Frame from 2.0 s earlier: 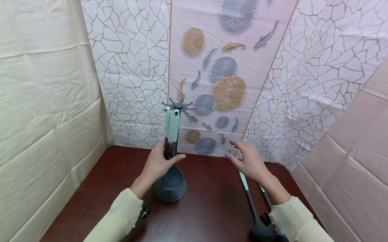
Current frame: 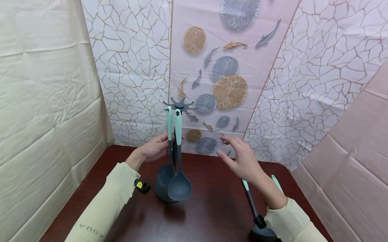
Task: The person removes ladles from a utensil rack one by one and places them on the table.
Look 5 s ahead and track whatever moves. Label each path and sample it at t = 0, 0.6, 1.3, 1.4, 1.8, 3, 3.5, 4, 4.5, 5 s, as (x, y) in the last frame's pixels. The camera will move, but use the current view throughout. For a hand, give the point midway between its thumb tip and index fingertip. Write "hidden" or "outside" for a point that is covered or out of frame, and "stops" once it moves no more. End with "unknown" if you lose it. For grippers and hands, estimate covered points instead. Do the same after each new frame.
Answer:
dark gray ladle with mint handle: (170, 147) (173, 150) (184, 147) (185, 146) (189, 144) (189, 144) (190, 144) (190, 144) (191, 146) (193, 148)
dark gray ladle with mint handle: (179, 154) (186, 150) (186, 158) (186, 158) (184, 135) stops
right hand: (222, 144) (222, 144) (222, 143) (221, 143) (215, 141) (198, 131) (195, 132) stops

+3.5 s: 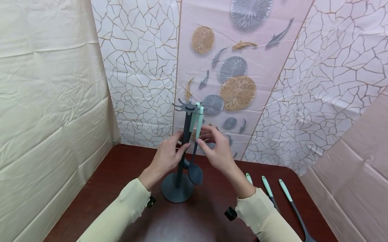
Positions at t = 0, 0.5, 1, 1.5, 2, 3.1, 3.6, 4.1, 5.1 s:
dark gray ladle with mint handle: (196, 146) (196, 146) (197, 148) (199, 149) (202, 148) (205, 148) (206, 145) (209, 146) (215, 148)
right hand: (201, 133) (200, 135) (200, 136) (202, 136) (204, 136) (208, 135) (209, 133) (212, 134) (219, 135)

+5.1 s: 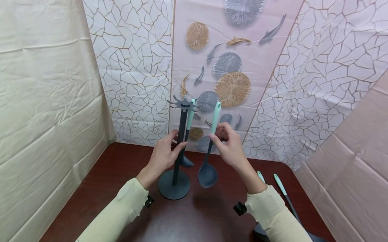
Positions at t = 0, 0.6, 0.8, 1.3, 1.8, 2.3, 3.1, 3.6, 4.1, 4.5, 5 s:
dark gray ladle with mint handle: (210, 146) (215, 150) (217, 153) (220, 159) (221, 168) (225, 176) (228, 187) (229, 193) (229, 196) (227, 197) (228, 199)
right hand: (214, 132) (220, 135) (222, 135) (225, 141) (226, 148) (229, 158) (230, 169) (229, 174) (229, 177) (228, 179) (228, 182)

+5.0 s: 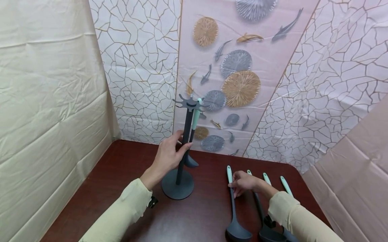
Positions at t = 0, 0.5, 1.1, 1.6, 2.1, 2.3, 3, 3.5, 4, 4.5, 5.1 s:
right hand: (233, 183) (234, 186) (234, 189) (234, 189) (234, 188) (234, 182) (227, 155) (223, 147) (223, 144) (222, 143) (221, 140)

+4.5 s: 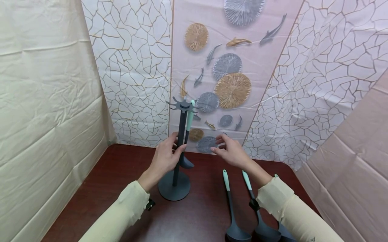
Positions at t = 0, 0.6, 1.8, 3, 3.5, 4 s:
right hand: (216, 143) (215, 140) (206, 132) (193, 125) (192, 127) (191, 130)

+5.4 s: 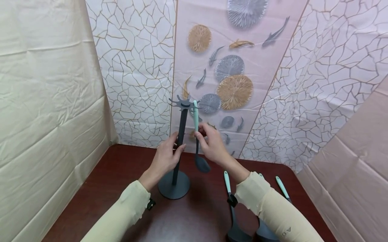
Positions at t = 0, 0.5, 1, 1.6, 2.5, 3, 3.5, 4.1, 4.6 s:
dark gray ladle with mint handle: (197, 138) (196, 138) (197, 137) (198, 137) (200, 137) (201, 137) (203, 136) (205, 137) (206, 140)
right hand: (198, 131) (197, 131) (199, 130) (200, 129) (202, 129) (203, 129) (204, 127) (207, 126) (211, 125)

